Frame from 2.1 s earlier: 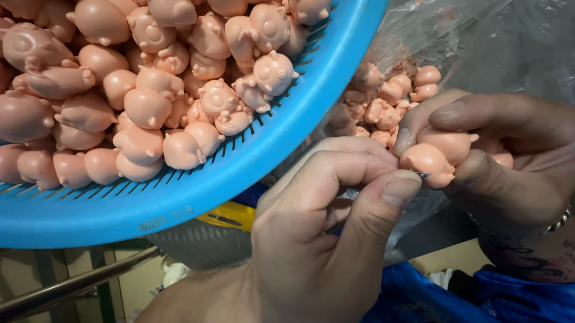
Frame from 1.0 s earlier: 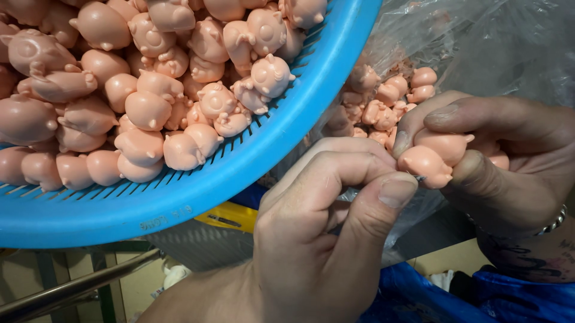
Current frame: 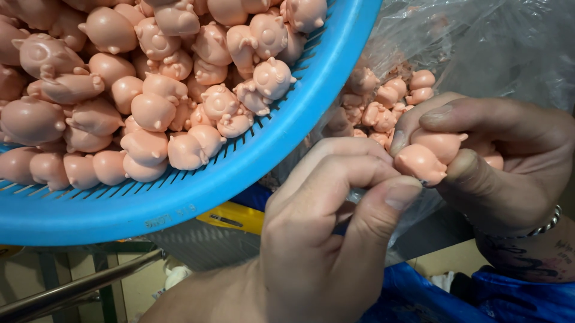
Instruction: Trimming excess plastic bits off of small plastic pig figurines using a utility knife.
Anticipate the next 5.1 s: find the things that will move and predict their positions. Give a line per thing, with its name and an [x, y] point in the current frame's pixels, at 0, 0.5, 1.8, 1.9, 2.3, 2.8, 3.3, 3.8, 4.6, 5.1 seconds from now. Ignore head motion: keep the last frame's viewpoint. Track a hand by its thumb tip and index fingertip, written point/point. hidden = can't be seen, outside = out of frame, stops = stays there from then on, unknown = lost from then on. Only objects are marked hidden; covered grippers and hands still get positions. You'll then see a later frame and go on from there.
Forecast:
pink plastic pig figurine: [429, 156] [400, 97] hidden hidden hidden hidden hidden hidden hidden hidden
pink plastic pig figurine: [490, 158] hidden [444, 158] [443, 161] [435, 165] [432, 167] [430, 163] [427, 164] [423, 159] [428, 155]
left hand: [408, 191]/[401, 183] [389, 194]/[385, 184] [398, 188]/[396, 173] [396, 188]/[395, 173] [398, 184]/[392, 173] [402, 189]/[402, 185] [399, 192]/[396, 182] [397, 190]/[395, 181] [401, 187]/[396, 181] [397, 189]/[394, 179]
right hand: [444, 168]/[431, 125] [500, 87]/[470, 61] [437, 186]/[428, 131] [438, 181]/[427, 132] [438, 182]/[423, 136] [424, 177]/[420, 144] [420, 175]/[416, 141] [422, 182]/[417, 142] [421, 180]/[412, 138] [426, 175]/[415, 125]

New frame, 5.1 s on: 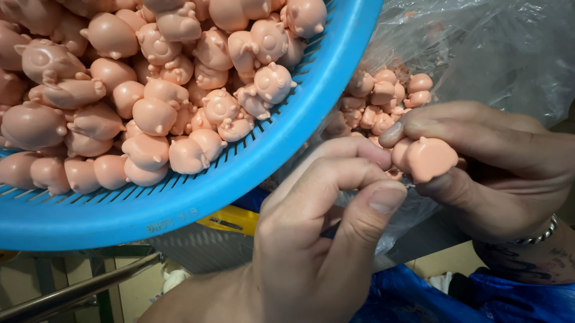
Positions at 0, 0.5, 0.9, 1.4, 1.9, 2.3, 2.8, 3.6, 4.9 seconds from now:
small metal knife blade: hidden hidden hidden [414, 189] [402, 187] [412, 191] [407, 184] [401, 176] [434, 205]
pink plastic pig figurine: [426, 159] [428, 160] [435, 157] [436, 179] [434, 177] [427, 180] [439, 171] [420, 147] [438, 174]
left hand: [395, 195]/[392, 184] [416, 236]/[410, 222] [447, 261]/[445, 242] [396, 200]/[397, 193] [383, 197]/[385, 184] [394, 197]/[396, 191] [397, 199]/[395, 192] [386, 189]/[381, 174] [427, 227]/[419, 206]
right hand: [423, 179]/[412, 130] [445, 173]/[409, 131] [469, 152]/[418, 132] [457, 184]/[429, 155] [442, 202]/[431, 151] [438, 191]/[433, 155] [463, 180]/[449, 122] [443, 172]/[416, 97] [435, 201]/[435, 130]

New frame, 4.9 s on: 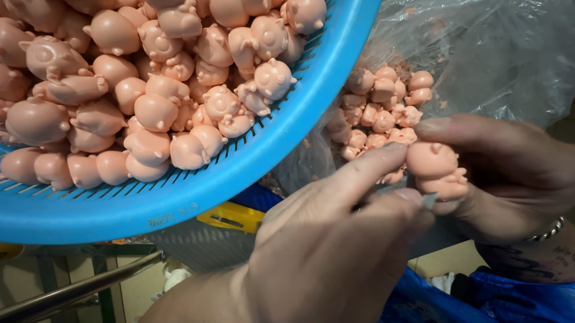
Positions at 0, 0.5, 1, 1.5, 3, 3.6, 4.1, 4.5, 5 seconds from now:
small metal knife blade: [429, 200] [419, 192] [409, 184] hidden [416, 187] [413, 185] [411, 188] [424, 199] [413, 186]
pink plastic pig figurine: [437, 171] [429, 176] [428, 161] [443, 164] [430, 182] [427, 181] [424, 180] [427, 177] [426, 175]
left hand: [422, 222]/[415, 201] [398, 210]/[391, 185] [383, 196]/[388, 180] [374, 186]/[387, 168] [392, 194]/[399, 192] [393, 190]/[397, 188] [391, 192]/[394, 189] [403, 204]/[402, 204] [399, 196]/[399, 188]
right hand: [434, 198]/[433, 127] [437, 214]/[425, 127] [415, 203]/[445, 123] [430, 183]/[424, 131] [449, 196]/[410, 160] [451, 195]/[407, 165] [439, 204]/[422, 160] [442, 176]/[403, 154] [432, 189]/[428, 146]

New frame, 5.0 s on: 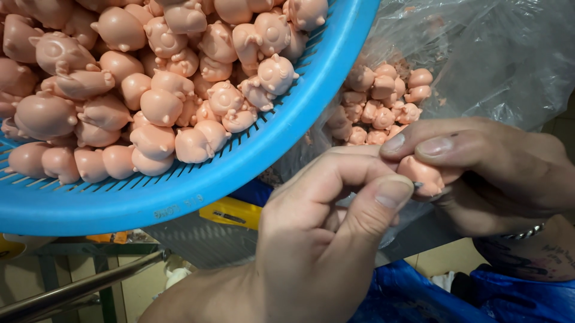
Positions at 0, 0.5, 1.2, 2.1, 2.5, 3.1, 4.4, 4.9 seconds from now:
small metal knife blade: [417, 185] [423, 187] hidden [414, 181] [415, 179] [420, 181] [404, 171] [408, 179]
pink plastic pig figurine: [427, 174] [427, 173] [429, 174] [432, 167] [430, 163] [430, 162] hidden hidden
pink plastic pig figurine: hidden hidden hidden hidden hidden hidden [446, 117] [436, 141]
left hand: [403, 194]/[403, 187] [405, 194]/[404, 189] [411, 210]/[411, 207] [385, 191]/[394, 180] [391, 189]/[395, 183] [397, 190]/[397, 185] [377, 180]/[376, 166] [378, 196]/[382, 173]
right hand: [433, 189]/[430, 145] [423, 176]/[431, 148] [476, 194]/[414, 150] [445, 196]/[453, 142] [444, 187]/[447, 138] [440, 189]/[435, 139] [458, 137]/[437, 64] [459, 174]/[436, 99]

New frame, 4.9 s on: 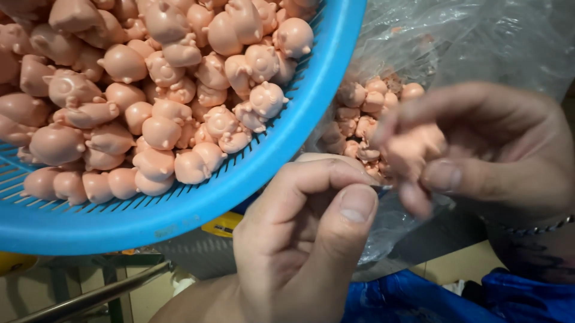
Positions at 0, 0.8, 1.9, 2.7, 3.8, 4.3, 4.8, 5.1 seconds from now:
small metal knife blade: [384, 188] [377, 184] [384, 186] [383, 193] [381, 183] [383, 186] [381, 185] [393, 196]
pink plastic pig figurine: [416, 151] [406, 174] [414, 178] [410, 177] [408, 170] stops
left hand: [358, 204]/[361, 183] [352, 198]/[358, 179] [365, 195]/[371, 190] [369, 204]/[376, 204] [361, 191]/[368, 182] [366, 193]/[369, 187] [365, 191]/[369, 185] [374, 202]/[377, 202]
right hand: [438, 180]/[413, 112] [431, 195]/[423, 155] [416, 213]/[436, 161] [416, 196]/[427, 159] [411, 189]/[425, 151] [415, 181]/[426, 153] stops

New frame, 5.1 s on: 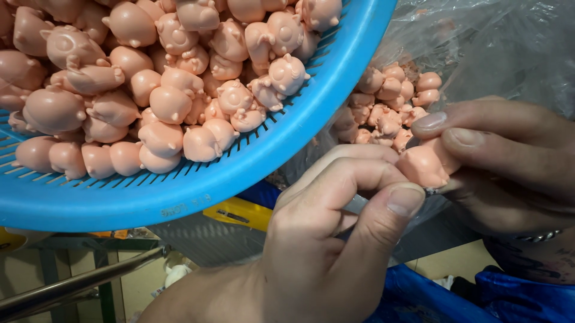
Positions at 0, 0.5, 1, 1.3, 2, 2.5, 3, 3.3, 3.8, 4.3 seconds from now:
small metal knife blade: [429, 190] [425, 184] [423, 181] [430, 185] [425, 187] [434, 199] [435, 196] [420, 182] [413, 180] [417, 183]
pink plastic pig figurine: [429, 162] [429, 161] [428, 159] [429, 158] [441, 176] [450, 187] [442, 172] [440, 174] [427, 178] [430, 182]
left hand: [409, 197]/[407, 196] [404, 191]/[402, 181] [406, 189]/[401, 180] [408, 193]/[406, 186] [400, 197]/[403, 183] [406, 203]/[406, 195] [408, 204]/[410, 192] [395, 196]/[395, 180] [396, 194]/[388, 172] [399, 196]/[397, 178]
right hand: [432, 177]/[454, 144] [435, 180]/[454, 140] [441, 182]/[453, 138] [438, 183]/[453, 140] [474, 203]/[459, 142] [475, 188]/[527, 83] [461, 216]/[455, 140] [457, 213]/[436, 150] [441, 213]/[425, 156] [441, 216]/[424, 162]

